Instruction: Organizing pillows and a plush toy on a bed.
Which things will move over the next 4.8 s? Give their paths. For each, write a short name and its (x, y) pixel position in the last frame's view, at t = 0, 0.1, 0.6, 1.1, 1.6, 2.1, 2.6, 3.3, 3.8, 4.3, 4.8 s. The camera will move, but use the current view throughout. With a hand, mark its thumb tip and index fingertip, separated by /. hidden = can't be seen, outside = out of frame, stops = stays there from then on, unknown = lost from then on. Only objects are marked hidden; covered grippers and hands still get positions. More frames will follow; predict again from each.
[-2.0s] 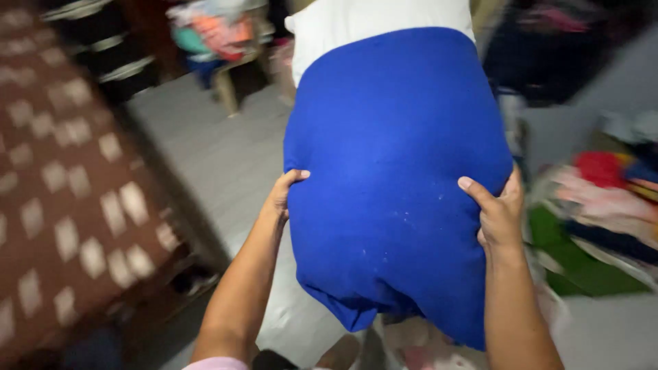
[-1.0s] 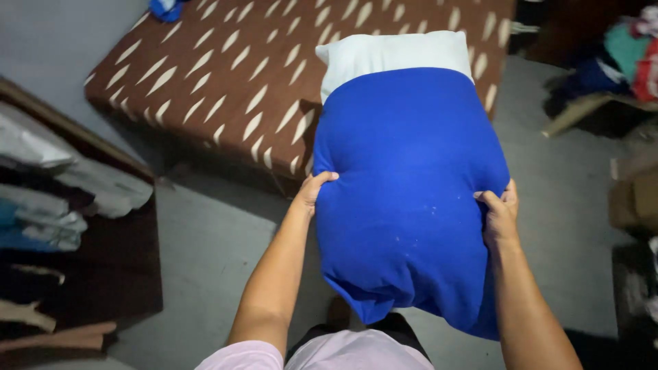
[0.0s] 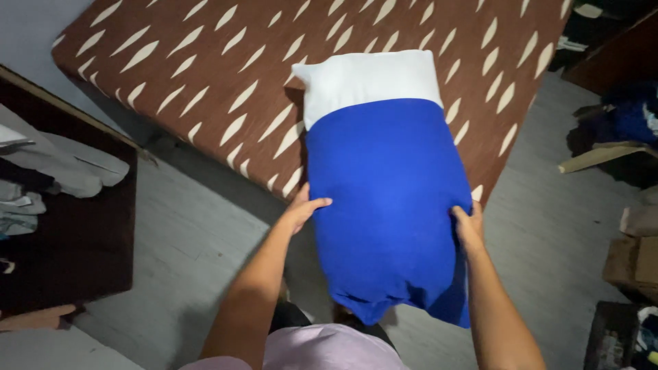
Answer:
white pillow in blue pillowcase: (386, 180) (387, 181) (373, 169) (385, 172) (385, 171) (422, 143) (408, 156) (392, 143) (401, 147) stops
left hand: (329, 200)/(323, 183) (327, 192)/(322, 178) (311, 151)/(308, 131) (336, 138)/(329, 118) (335, 128)/(335, 128) (338, 121)/(341, 118) (348, 184)/(347, 171) (279, 154)/(304, 129) (310, 153)/(338, 159) (300, 160)/(337, 152) (305, 161)/(340, 165)
right hand: (453, 207)/(459, 196) (455, 207)/(467, 197) (391, 188)/(411, 176) (427, 257)/(461, 275) (415, 259)/(420, 252) (536, 197)/(552, 189) (489, 179)/(506, 172) (336, 170)/(351, 163) (321, 174)/(321, 170) (331, 174)/(348, 171) (347, 176)/(353, 179)

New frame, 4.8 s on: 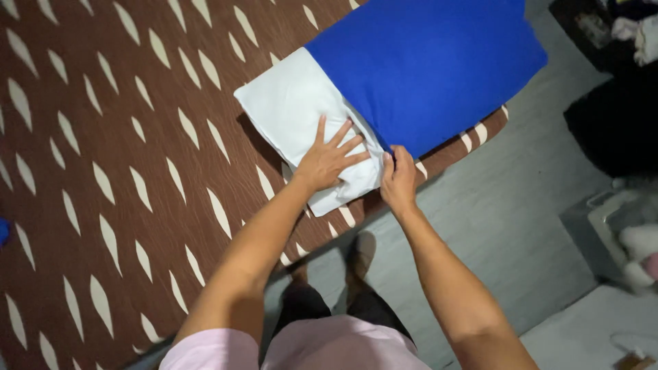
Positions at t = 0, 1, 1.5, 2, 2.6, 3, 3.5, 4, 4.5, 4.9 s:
white pillow in blue pillowcase: (401, 82) (382, 91) (376, 84) (378, 84) (324, 48) (238, 53) (252, 88) (235, 99) (245, 92) (249, 87)
left hand: (340, 185)/(372, 153) (308, 160)/(318, 142) (272, 92)/(255, 57) (284, 116)/(299, 130) (282, 134)/(304, 128) (294, 144)/(318, 141) (332, 214)/(339, 212) (237, 164)/(214, 156) (213, 171)/(211, 166) (231, 194)/(228, 193)
right hand: (389, 153)/(392, 148) (355, 174)/(351, 180) (307, 96)/(320, 70) (314, 60)/(317, 53) (236, 93)/(236, 94) (244, 141)/(235, 134) (281, 156)/(277, 146) (268, 158)/(265, 153) (246, 207)/(238, 178) (241, 169)/(242, 155)

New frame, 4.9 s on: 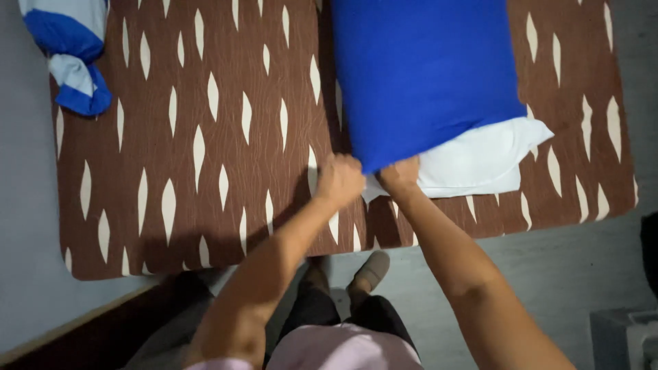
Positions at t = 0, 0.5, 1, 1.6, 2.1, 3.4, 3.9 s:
white pillow in blue pillowcase: (430, 77) (427, 93) (440, 83) (434, 66) (431, 76) (437, 66) (394, 66)
left hand: (356, 172)/(351, 170) (377, 200)/(369, 197) (457, 183)/(446, 175) (519, 124)/(509, 109) (537, 157)/(539, 146) (409, 143)/(377, 127) (351, 137)/(321, 128)
right hand: (373, 152)/(377, 138) (372, 173)/(371, 155) (499, 187)/(510, 163) (513, 142)/(533, 127) (466, 147)/(462, 136) (506, 102)/(492, 94) (447, 100)/(446, 86)

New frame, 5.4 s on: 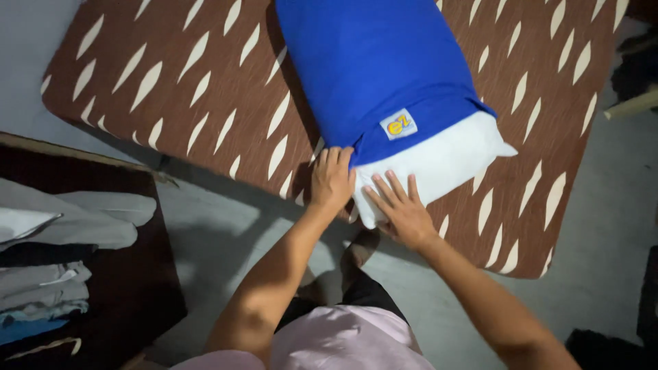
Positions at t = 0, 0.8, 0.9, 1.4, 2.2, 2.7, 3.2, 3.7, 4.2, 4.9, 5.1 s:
white pillow in blue pillowcase: (382, 77) (388, 90) (388, 88) (386, 86) (382, 95) (379, 106) (385, 81) (404, 81) (406, 99) (398, 92) (394, 92)
left hand: (354, 169)/(349, 149) (358, 159)/(349, 150) (353, 152)/(344, 144) (327, 145)/(316, 129) (334, 210)/(330, 189) (345, 189)/(349, 166) (442, 187)/(451, 174) (483, 162)/(478, 128) (479, 159)/(470, 146) (447, 169)/(438, 157) (429, 183)/(421, 172)
right hand: (374, 224)/(368, 185) (373, 221)/(361, 173) (370, 218)/(358, 171) (349, 204)/(334, 156) (325, 176)/(325, 160) (374, 192)/(377, 175) (462, 131)/(478, 112) (496, 127)/(493, 120) (488, 159)/(489, 148) (478, 137)/(483, 124) (481, 137)/(486, 138)

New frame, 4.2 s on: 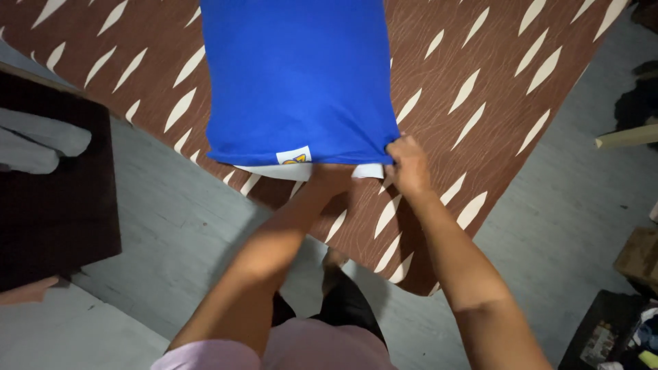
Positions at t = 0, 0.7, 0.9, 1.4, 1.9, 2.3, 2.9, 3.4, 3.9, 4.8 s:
white pillow in blue pillowcase: (298, 72) (292, 62) (289, 61) (287, 74) (284, 84) (285, 80) (294, 84) (295, 82) (302, 82) (286, 51)
left hand: (371, 159)/(362, 142) (339, 162)/(333, 147) (320, 174)/(316, 160) (358, 186)/(356, 172) (315, 198)/(315, 184) (231, 169)/(260, 165) (232, 184)/(234, 186) (211, 158)/(231, 146) (225, 172)/(229, 171) (246, 110)/(217, 92)
right hand: (389, 161)/(389, 148) (382, 134)/(390, 120) (383, 134)/(387, 136) (358, 185)/(358, 180) (350, 194)/(349, 176) (367, 183)/(363, 181) (366, 162)/(360, 164) (398, 152)/(385, 147) (391, 148)/(388, 158) (356, 120)/(350, 129)

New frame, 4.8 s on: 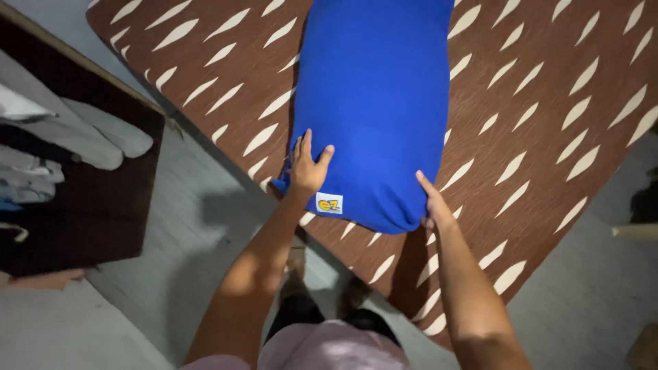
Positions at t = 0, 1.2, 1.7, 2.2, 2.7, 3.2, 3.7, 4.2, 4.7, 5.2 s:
white pillow in blue pillowcase: (370, 108) (449, 113) (403, 145) (395, 170) (384, 180) (378, 182) (380, 179) (381, 163) (376, 164) (381, 168)
left hand: (329, 149)/(306, 129) (374, 136)/(403, 132) (315, 172)/(328, 165) (336, 246)/(331, 225) (316, 236)/(317, 233) (318, 257)/(318, 251) (365, 247)/(367, 233) (418, 227)/(419, 215) (400, 273)/(399, 271) (389, 267)/(384, 266)
right hand: (418, 173)/(405, 178) (412, 183)/(430, 162) (335, 235)/(341, 214) (364, 281)/(353, 254) (345, 241)/(337, 229) (348, 235)/(346, 221) (407, 262)/(413, 241) (406, 249)/(430, 227) (390, 244)/(398, 229) (412, 260)/(431, 238)

